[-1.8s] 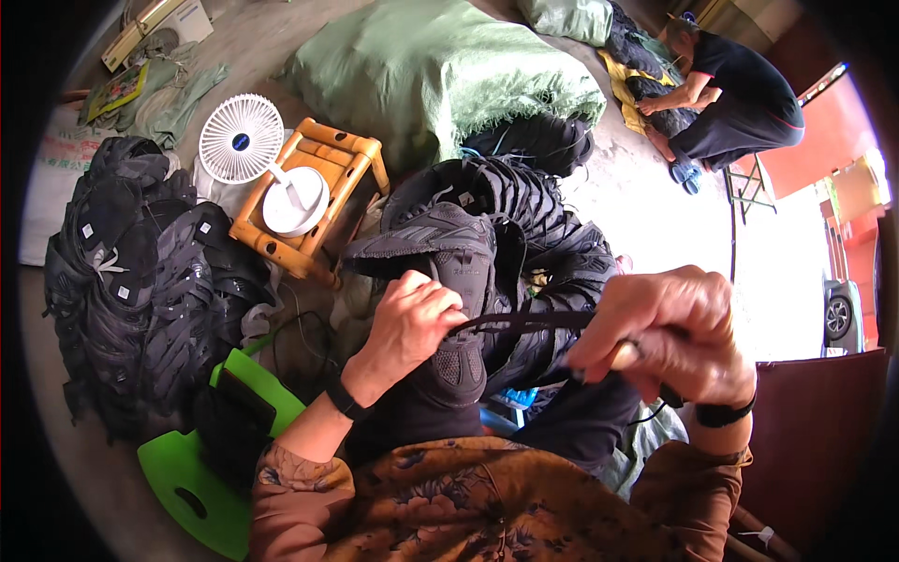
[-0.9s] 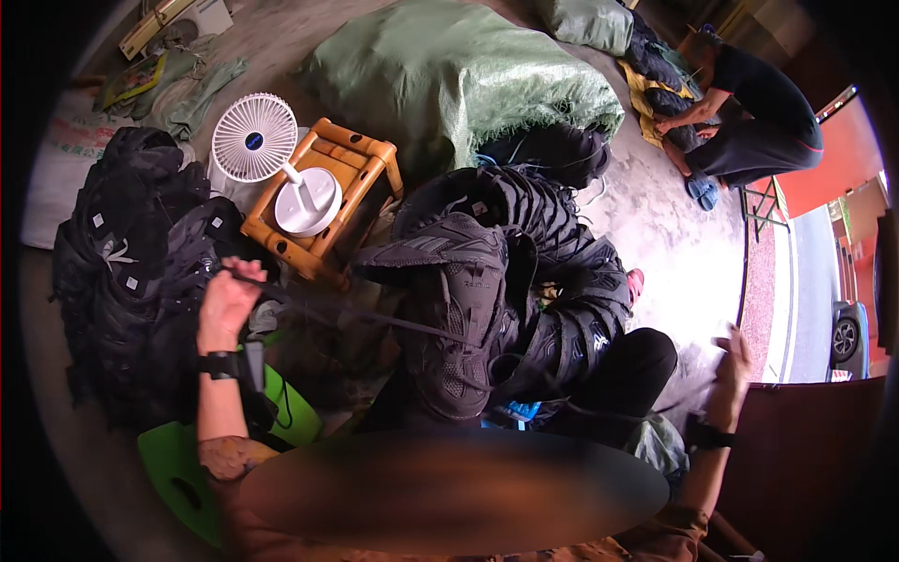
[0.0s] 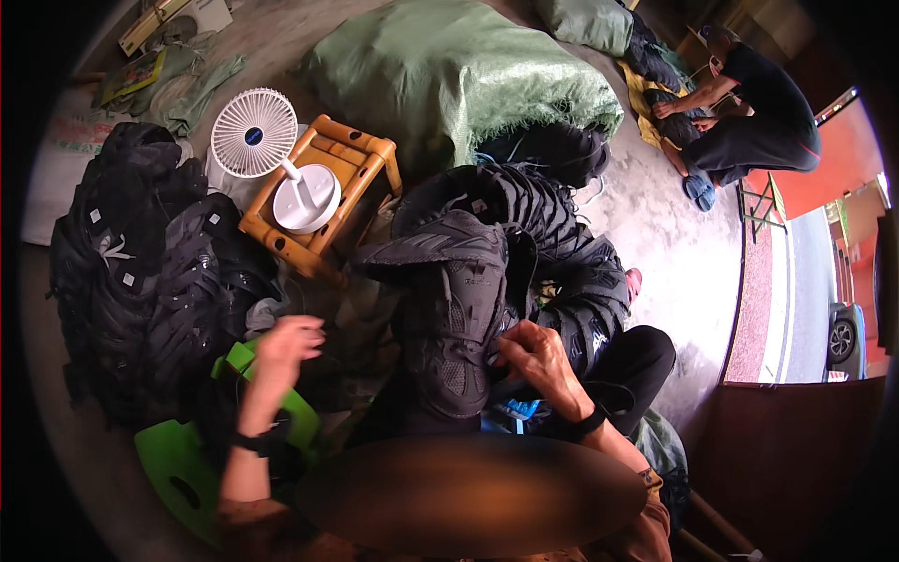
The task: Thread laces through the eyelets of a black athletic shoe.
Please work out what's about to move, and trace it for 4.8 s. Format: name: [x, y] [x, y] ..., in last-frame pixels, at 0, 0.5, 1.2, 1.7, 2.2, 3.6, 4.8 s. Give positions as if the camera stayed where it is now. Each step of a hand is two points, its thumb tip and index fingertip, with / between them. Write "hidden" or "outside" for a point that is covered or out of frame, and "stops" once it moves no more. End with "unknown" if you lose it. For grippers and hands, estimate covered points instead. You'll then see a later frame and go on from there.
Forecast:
black shoelace: [452, 351] [463, 348] [460, 348] [470, 350] [471, 340] [614, 334] [526, 307]
black athletic shoe: [457, 337] [457, 337] [461, 338] [466, 332] [465, 336] [477, 328] [468, 336]
left hand: [297, 333]/[308, 328] [434, 334]/[432, 332] [429, 329]/[428, 325] [438, 343]/[438, 344] [441, 345]/[439, 343] [468, 352]/[470, 347] [455, 351]/[464, 328]
right hand: [500, 342]/[502, 345] [498, 344]/[502, 345] [496, 345]/[499, 344] [493, 345]/[497, 342] [502, 340]/[494, 323] [809, 304]/[805, 299] [679, 272]/[673, 269]

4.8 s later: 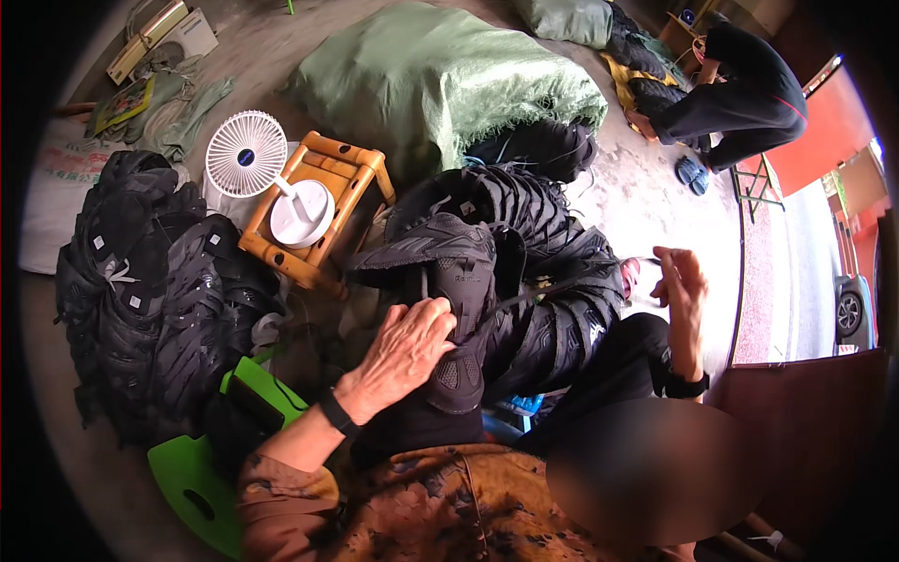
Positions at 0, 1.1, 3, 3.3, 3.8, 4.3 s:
black shoelace: [513, 302] [489, 312] [588, 344] [526, 335] [418, 320] [452, 334]
left hand: [447, 350]/[453, 327] [474, 299]/[465, 308] [470, 289]/[472, 294] [361, 263]/[369, 263] [141, 277]/[142, 271] [219, 303]/[228, 297]
right hand: [666, 254]/[660, 251] [548, 288]/[531, 300] [854, 361]/[855, 346] [796, 381]/[796, 375] [521, 322]/[519, 320] [500, 328]/[502, 332]

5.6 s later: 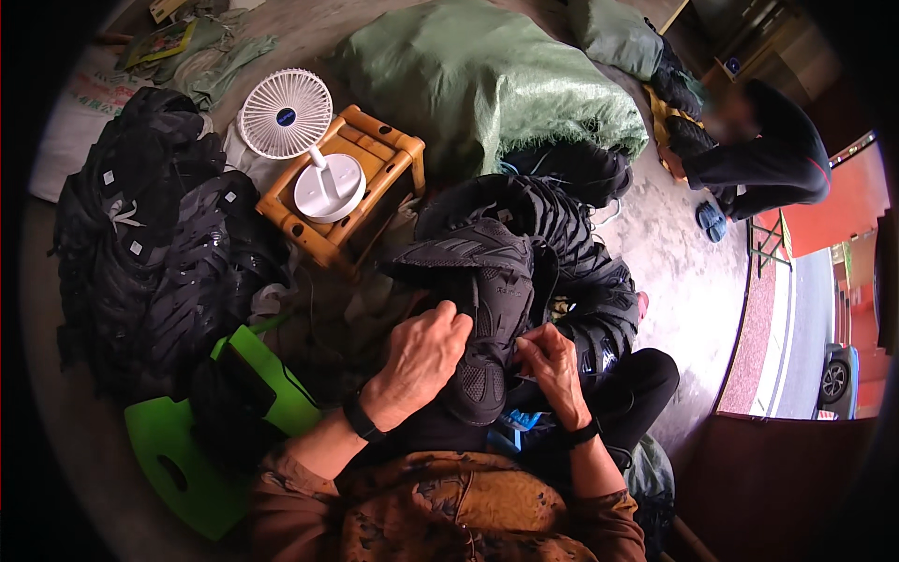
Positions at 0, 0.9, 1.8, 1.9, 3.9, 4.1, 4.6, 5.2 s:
black shoelace: [486, 351] [491, 347] [504, 348] [506, 347] [528, 323] [534, 315] [512, 316] [628, 345]
left hand: [456, 329]/[455, 333] [456, 340]/[453, 336] [484, 357]/[483, 340] [486, 358]/[485, 340] [457, 324]/[468, 314] [461, 339]/[448, 331] [515, 313]/[506, 310] [450, 332]/[460, 329]
right hand: [520, 339]/[522, 344] [529, 341]/[524, 324] [532, 310]/[530, 321] [543, 292]/[536, 308] [600, 330]/[595, 325] [555, 337]/[552, 337] [513, 319]/[498, 323] [867, 314]/[866, 303]

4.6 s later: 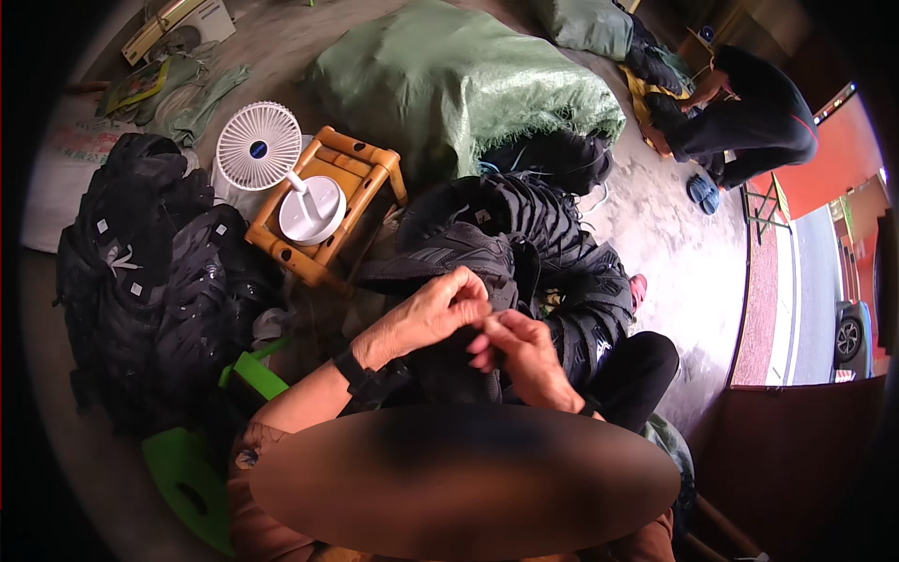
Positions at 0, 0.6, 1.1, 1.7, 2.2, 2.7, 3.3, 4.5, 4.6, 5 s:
black shoelace: [489, 318] [615, 332] [622, 342] [441, 330] [469, 345] [470, 347] [473, 347] [485, 330] [486, 332] [504, 325]
black athletic shoe: [461, 358] [472, 343] [466, 348] [466, 348] [466, 348] [466, 348] [466, 348] [466, 349] [467, 349] [477, 346]
left hand: [490, 315]/[482, 312] [431, 340]/[440, 336] [534, 371]/[553, 329] [178, 280]/[181, 263] [282, 310]/[285, 309] [428, 334]/[426, 321] [423, 331]/[425, 321] [446, 326]/[450, 327] [446, 332]/[450, 332] [495, 355]/[488, 345]
right hand: [490, 320]/[477, 325] [870, 266]/[867, 254] unknown

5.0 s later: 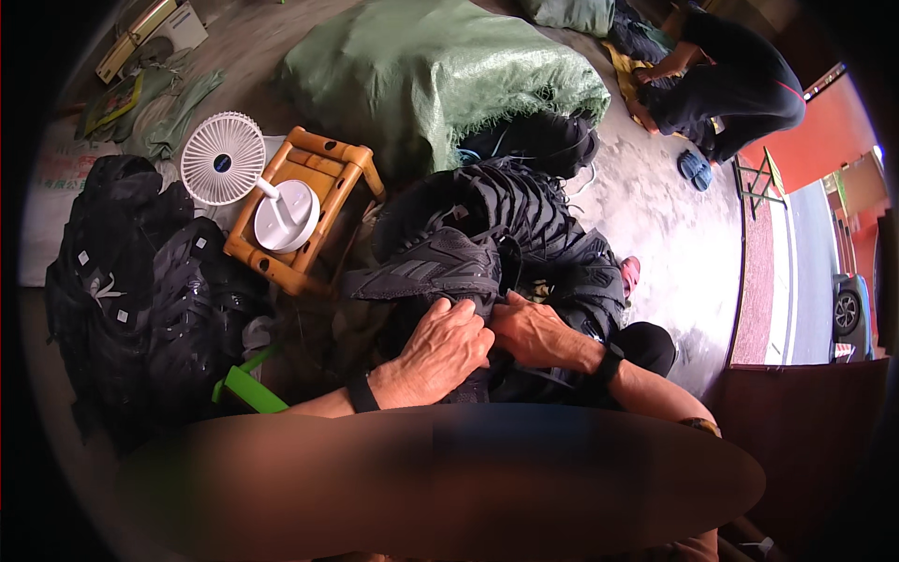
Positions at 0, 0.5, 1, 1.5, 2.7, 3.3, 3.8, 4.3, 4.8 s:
black shoelace: [492, 326] [531, 291] [577, 303] [479, 336] [523, 309] [485, 327] [488, 334] [517, 334] [626, 329]
left hand: [482, 359]/[474, 351] [459, 382]/[461, 348] [443, 342]/[437, 329] [463, 321]/[452, 336] [479, 356]/[476, 348] [454, 372]/[462, 354] [456, 362]/[472, 333] [494, 361]/[495, 293] [489, 358]/[497, 302]
right hand: [501, 345]/[499, 343] [630, 207]/[616, 212] [777, 274]/[765, 264] [508, 334]/[503, 335] [586, 287]/[578, 293] [510, 332]/[507, 336] [532, 325]/[518, 333] [567, 298]/[547, 299] unknown

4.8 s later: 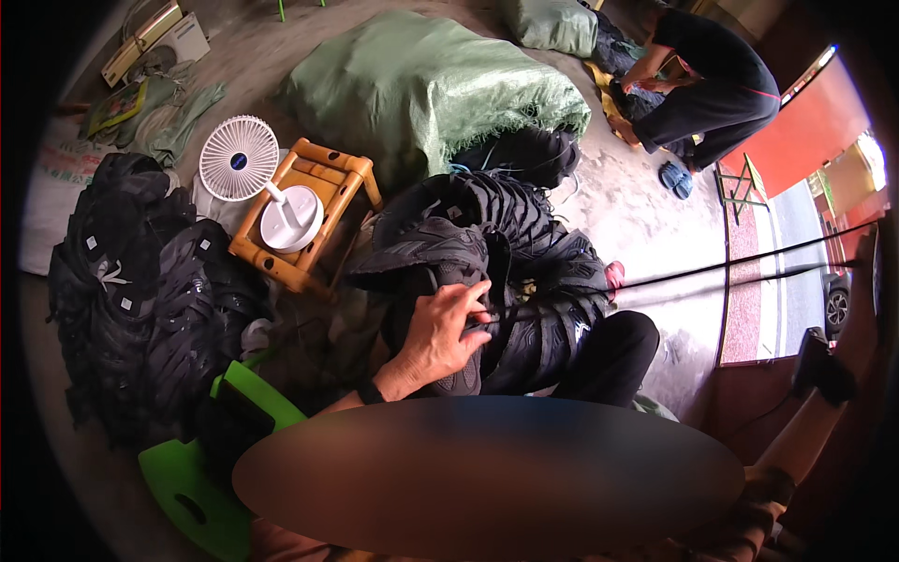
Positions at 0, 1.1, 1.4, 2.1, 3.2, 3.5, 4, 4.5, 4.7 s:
black shoelace: [604, 292] [456, 327] [460, 325] [453, 313] [392, 299] [430, 323] [440, 324] [439, 319] [446, 321]
left hand: [482, 338]/[487, 282] [446, 289]/[446, 256] [445, 289]/[442, 271] [454, 296]/[457, 266] [250, 181]/[256, 170] [199, 187]/[202, 172] [431, 317]/[423, 307] [437, 320]/[432, 301] [437, 324]/[441, 308]

